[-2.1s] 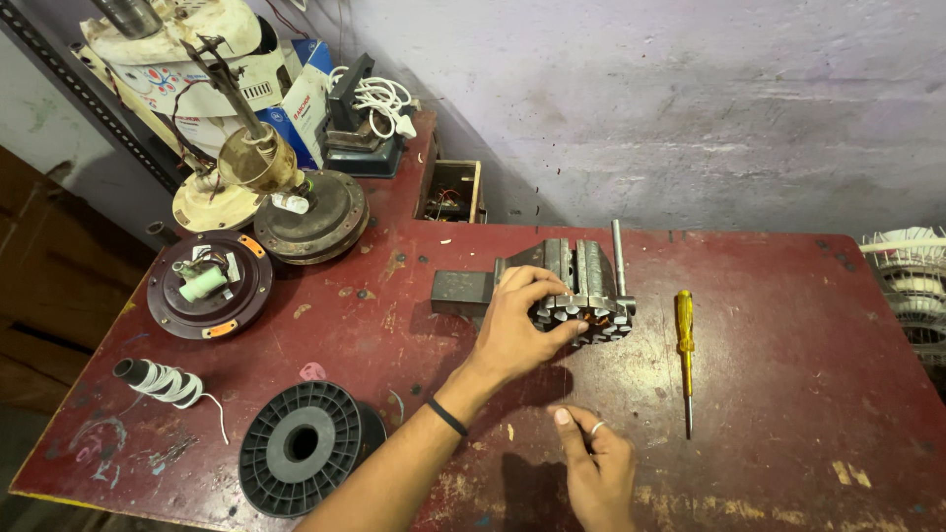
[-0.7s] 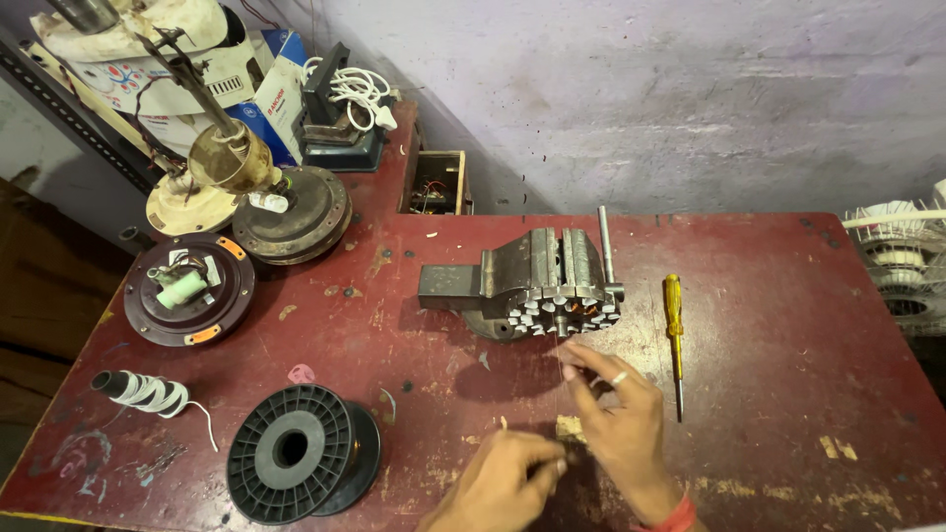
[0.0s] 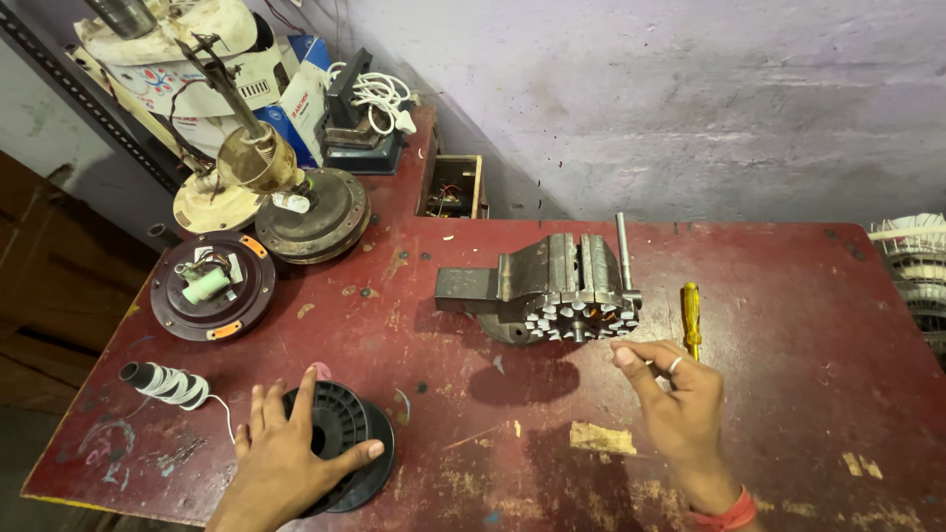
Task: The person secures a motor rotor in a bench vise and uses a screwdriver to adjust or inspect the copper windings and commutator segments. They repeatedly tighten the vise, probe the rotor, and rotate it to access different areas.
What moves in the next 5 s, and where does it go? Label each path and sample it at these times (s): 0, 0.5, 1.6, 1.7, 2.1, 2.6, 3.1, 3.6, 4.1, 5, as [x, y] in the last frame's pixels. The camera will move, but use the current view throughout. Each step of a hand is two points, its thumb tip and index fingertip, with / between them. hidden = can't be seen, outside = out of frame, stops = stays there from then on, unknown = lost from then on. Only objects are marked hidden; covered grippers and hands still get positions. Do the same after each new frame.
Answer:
black plastic spool of copper wire: [328, 443] [413, 477] [404, 457] stops
thin copper wire strand: [609, 349] [649, 343] [600, 302] [602, 295] [604, 285] [601, 308] [581, 330] [566, 328] [568, 335] [579, 365]
left hand: [379, 449]/[315, 359] [477, 457]/[463, 356] [583, 319]/[581, 281] [581, 319]/[586, 287] [574, 320]/[597, 290] [579, 317]/[593, 281] [539, 314]/[569, 268] [534, 307]/[566, 287] [546, 315]/[576, 288] [564, 317]/[568, 294]
right hand: [622, 357]/[618, 346] [670, 337]/[659, 334] [626, 312]/[619, 287] [617, 305]/[615, 278] [618, 288]/[618, 263] [616, 319]/[627, 292] [588, 336]/[591, 324] [571, 331]/[577, 320] [574, 341]/[577, 334] [586, 372]/[586, 371]

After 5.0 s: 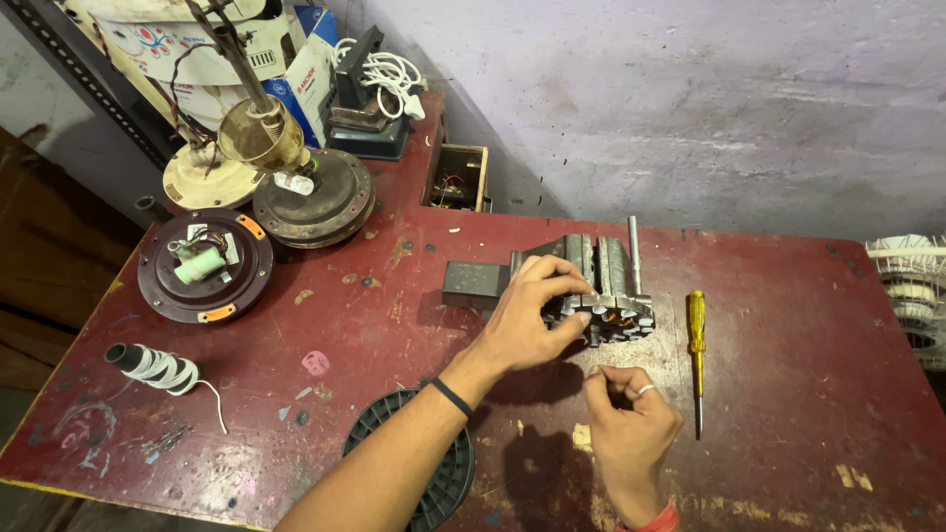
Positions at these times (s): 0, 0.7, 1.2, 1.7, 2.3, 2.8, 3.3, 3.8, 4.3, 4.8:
thin copper wire strand: [591, 368] [580, 402] [572, 423] [560, 475] [577, 341] [572, 406] [584, 389] [585, 458] [600, 325] [591, 313]
left hand: [583, 319]/[587, 296] [598, 333]/[589, 296] [594, 325]/[589, 297] [596, 331]/[589, 298] [569, 312]/[587, 292] [567, 300]/[558, 295] [588, 384]/[589, 390] [588, 464]/[597, 466] [591, 314]/[600, 338] [589, 308]/[587, 330]
right hand: [598, 375]/[598, 374] [586, 413]/[584, 406] [579, 431]/[578, 424] [566, 479]/[564, 471] [583, 345]/[585, 333] [579, 489]/[575, 480] [577, 524]/[564, 511] [590, 357]/[590, 332] [606, 335]/[612, 313] [603, 329]/[611, 285]

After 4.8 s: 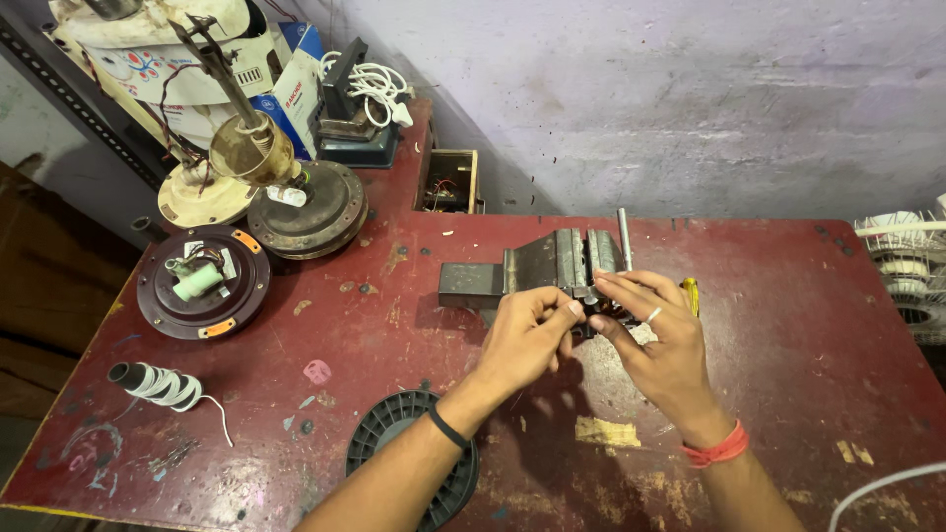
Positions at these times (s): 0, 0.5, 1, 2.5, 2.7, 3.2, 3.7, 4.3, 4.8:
black plastic spool of copper wire: [412, 460] [412, 460] [412, 460] [412, 460] [412, 460] [412, 460] [412, 460] [412, 460] [354, 421]
thin copper wire strand: [581, 307] [577, 312] [585, 345] [561, 407] [583, 375] [587, 391] [597, 450] [575, 443] [592, 456]
left hand: [578, 303]/[578, 325] [574, 308]/[569, 324] [579, 353]/[570, 368] [551, 414]/[569, 428] [583, 379]/[578, 383] [603, 381]/[584, 415] [594, 456]/[593, 454] [412, 515]/[445, 388] [286, 463]/[303, 333]
right hand: [593, 322]/[597, 279] [591, 315]/[576, 277] [590, 327]/[578, 290] [588, 308]/[593, 284] [586, 311]/[591, 287] [591, 327]/[595, 280] [584, 339]/[582, 319] [581, 445]/[584, 432] [602, 462]/[610, 457]

